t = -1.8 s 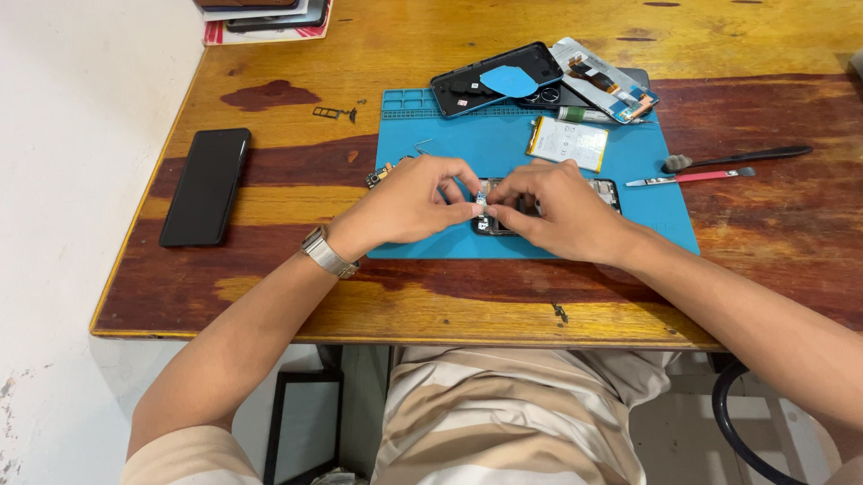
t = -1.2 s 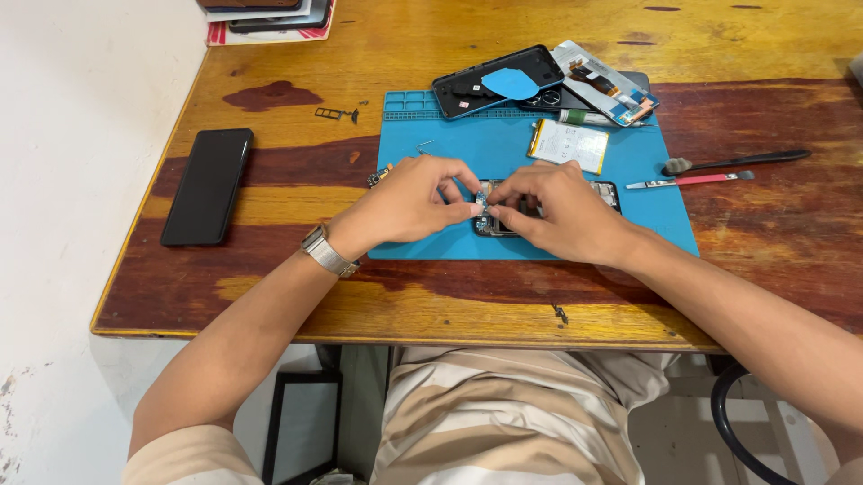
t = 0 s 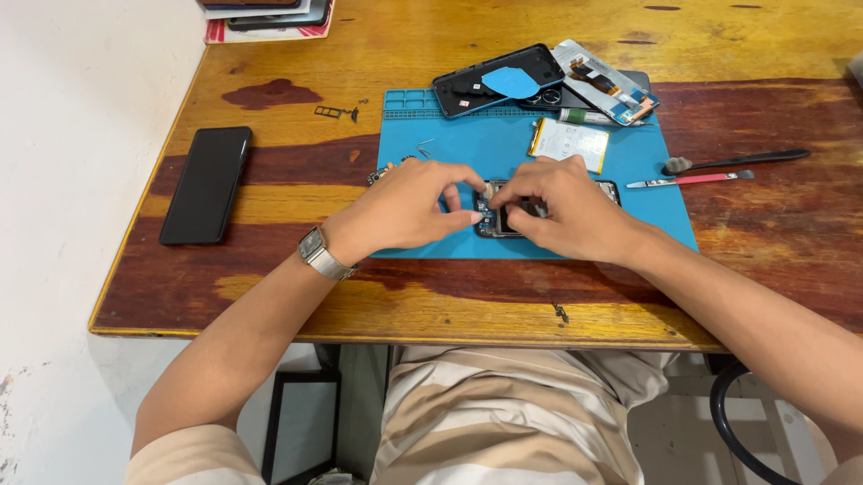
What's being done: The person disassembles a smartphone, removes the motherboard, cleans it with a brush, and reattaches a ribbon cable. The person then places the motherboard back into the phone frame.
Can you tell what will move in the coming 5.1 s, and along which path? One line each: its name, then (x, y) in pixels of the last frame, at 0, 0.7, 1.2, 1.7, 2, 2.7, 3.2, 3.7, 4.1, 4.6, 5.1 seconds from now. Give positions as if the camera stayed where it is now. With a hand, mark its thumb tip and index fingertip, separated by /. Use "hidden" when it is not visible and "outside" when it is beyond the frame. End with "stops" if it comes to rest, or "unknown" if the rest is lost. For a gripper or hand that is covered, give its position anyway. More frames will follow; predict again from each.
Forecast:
left hand: (474, 223)/(481, 194) (478, 235)/(481, 197) (477, 236)/(481, 202) (475, 226)/(481, 202) (477, 225)/(480, 200) (462, 223)/(475, 218) (467, 223)/(478, 216) (471, 224)/(482, 216) (475, 231)/(479, 221) (478, 231)/(485, 214) (475, 229)/(481, 214)
right hand: (512, 215)/(496, 209) (497, 235)/(494, 217) (517, 223)/(498, 213) (517, 222)/(499, 221) (514, 227)/(497, 227) (512, 228)/(495, 226) (515, 221)/(500, 215) (518, 223)/(498, 216) (519, 227)/(505, 226) (519, 221)/(505, 219) (520, 226)/(502, 220)

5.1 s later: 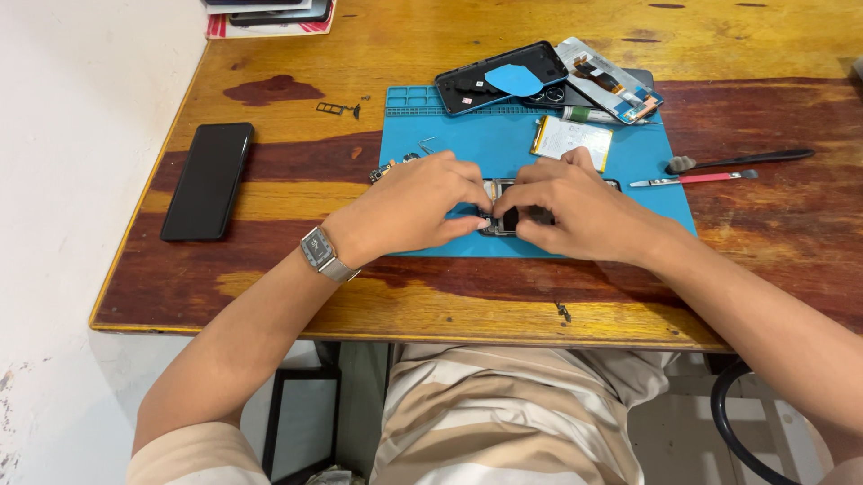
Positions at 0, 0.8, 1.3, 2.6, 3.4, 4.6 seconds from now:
black-handled cleaning brush: (740, 159) (740, 159) (740, 159) (706, 157) (652, 113) (639, 131)
left hand: (476, 229)/(482, 215) (478, 231)/(483, 212) (469, 219)/(481, 210) (489, 239)/(488, 154) (494, 247)/(494, 161) (475, 204)/(459, 138)
right hand: (521, 227)/(504, 220) (527, 214)/(512, 202) (520, 229)/(495, 216) (696, 174)/(690, 160) (622, 123)/(613, 105) (635, 141)/(625, 130)

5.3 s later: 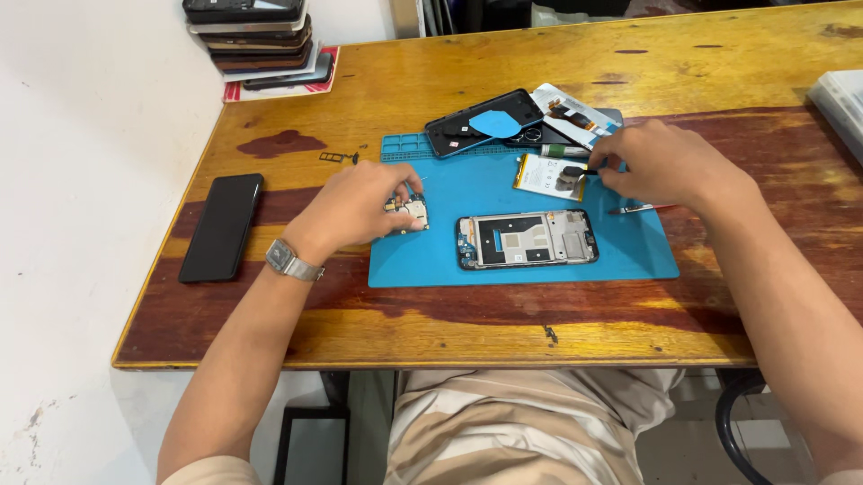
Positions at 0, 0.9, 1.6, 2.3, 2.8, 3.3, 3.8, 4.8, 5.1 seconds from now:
black-handled cleaning brush: (601, 171) (591, 146) (536, 155) (521, 172) (520, 176) (516, 192) (520, 181) (528, 157) (536, 149)
phone motherboard: (407, 213) (478, 187) (508, 176) (463, 170) (464, 176) (470, 176) (461, 165) (466, 171) (460, 168)
left hand: (420, 228)/(413, 194) (461, 209)/(459, 195) (477, 223)/(464, 183) (450, 176)/(444, 182) (452, 186)/(441, 186) (457, 183)/(442, 183) (448, 176)/(433, 178) stops
right hand: (610, 176)/(596, 162) (589, 163)/(590, 152) (514, 182)/(520, 197) (517, 181)/(519, 177) (516, 185)/(523, 188) (516, 201)/(519, 202) (519, 192)/(531, 195) (527, 164)/(538, 181) (534, 159)/(537, 169)

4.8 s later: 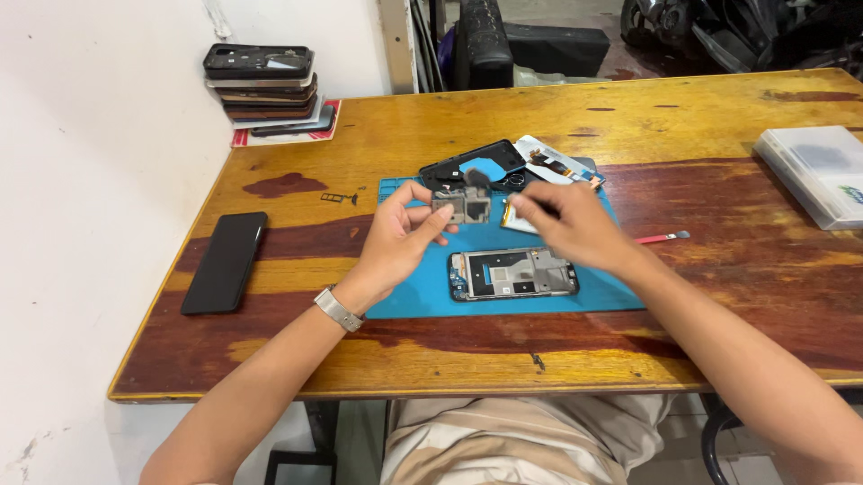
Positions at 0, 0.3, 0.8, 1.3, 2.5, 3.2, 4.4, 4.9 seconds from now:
black-handled cleaning brush: (515, 194) (523, 187) (505, 215) (503, 209) (509, 205) (498, 229) (513, 207) (500, 224)
phone motherboard: (461, 206) (456, 203) (460, 205) (448, 191) (462, 216) (458, 206) (444, 197) (457, 207)
left hand: (448, 212)/(439, 211) (443, 209)/(432, 210) (449, 212)/(438, 213) (432, 197)/(423, 207) (445, 209)/(442, 220) (439, 201)/(437, 214) (424, 192)/(423, 203) (438, 202)/(435, 210)
right hand: (514, 200)/(525, 215) (520, 196)/(524, 205) (501, 223)/(506, 228) (500, 219)/(510, 226) (507, 214)/(513, 220) (496, 235)/(505, 239) (513, 218)/(516, 223) (500, 230)/(509, 233)

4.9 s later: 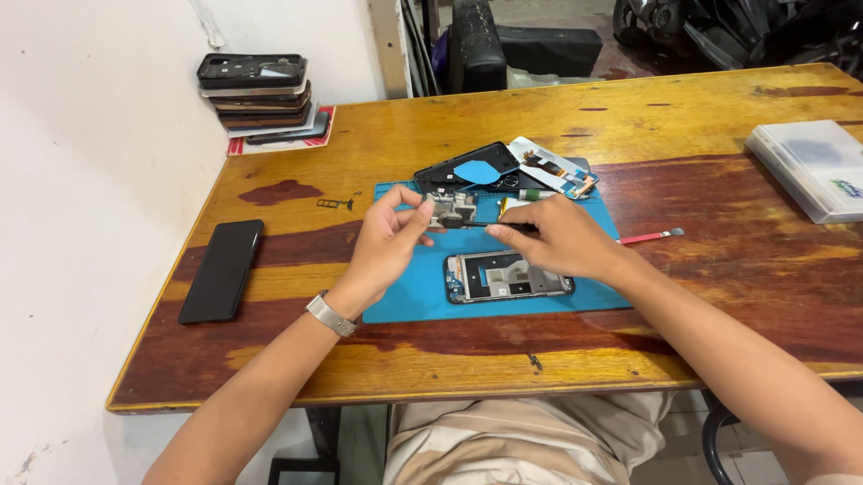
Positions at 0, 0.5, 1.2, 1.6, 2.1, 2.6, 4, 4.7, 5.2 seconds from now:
black-handled cleaning brush: (494, 225) (496, 212) (491, 226) (494, 221) (500, 218) (498, 213) (523, 186) (508, 212) (495, 208)
phone motherboard: (450, 209) (461, 216) (463, 217) (459, 218) (452, 208) (444, 204) (458, 206) (475, 245) (448, 217)
left hand: (432, 204)/(429, 212) (448, 228)/(438, 216) (450, 230)/(438, 217) (452, 230)/(437, 217) (444, 221)/(432, 211) (436, 209)/(426, 213) (443, 219)/(438, 215) (473, 246)/(479, 239) (443, 218)/(446, 210)
right hand: (494, 230)/(503, 234) (494, 223)/(515, 237) (487, 233)/(501, 238) (493, 229)/(509, 241) (494, 224)/(520, 242) (494, 223)/(519, 244) (512, 197)/(508, 220) (494, 226)/(503, 242) (500, 219)/(510, 236)

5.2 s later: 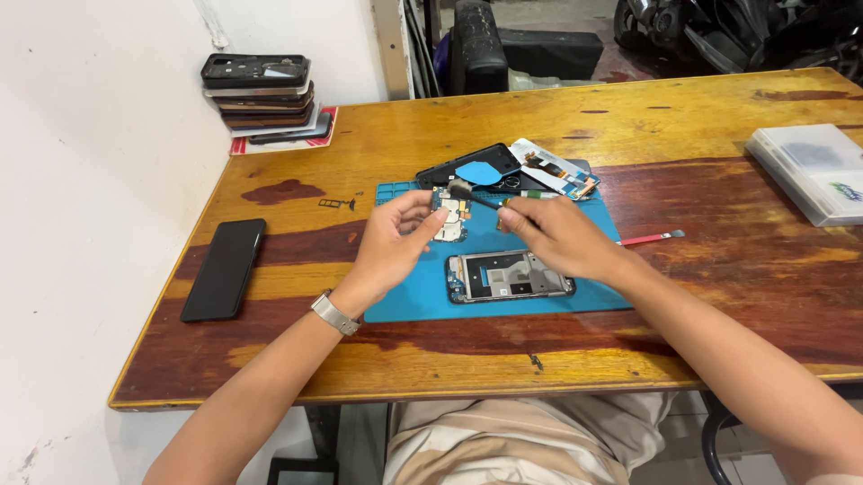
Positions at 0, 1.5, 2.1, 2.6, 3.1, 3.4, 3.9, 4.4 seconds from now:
black-handled cleaning brush: (496, 206) (499, 222) (499, 222) (506, 216) (496, 227) (493, 235) (494, 231) (498, 222)
phone motherboard: (449, 216) (461, 219) (459, 220) (447, 204) (432, 207) (431, 211) (430, 209) (423, 207)
left hand: (444, 216)/(447, 208) (459, 241)/(462, 210) (459, 239)/(461, 213) (447, 222)/(443, 200) (438, 218)/(431, 184) (436, 208)/(441, 200) (433, 207)/(436, 202) (424, 201)/(425, 192)
right hand: (501, 217)/(511, 234) (500, 228)/(527, 250) (499, 223)/(528, 248) (507, 222)/(525, 239) (499, 231)/(533, 254) (496, 237)/(526, 257) (495, 235)/(518, 252) (498, 231)/(524, 250)

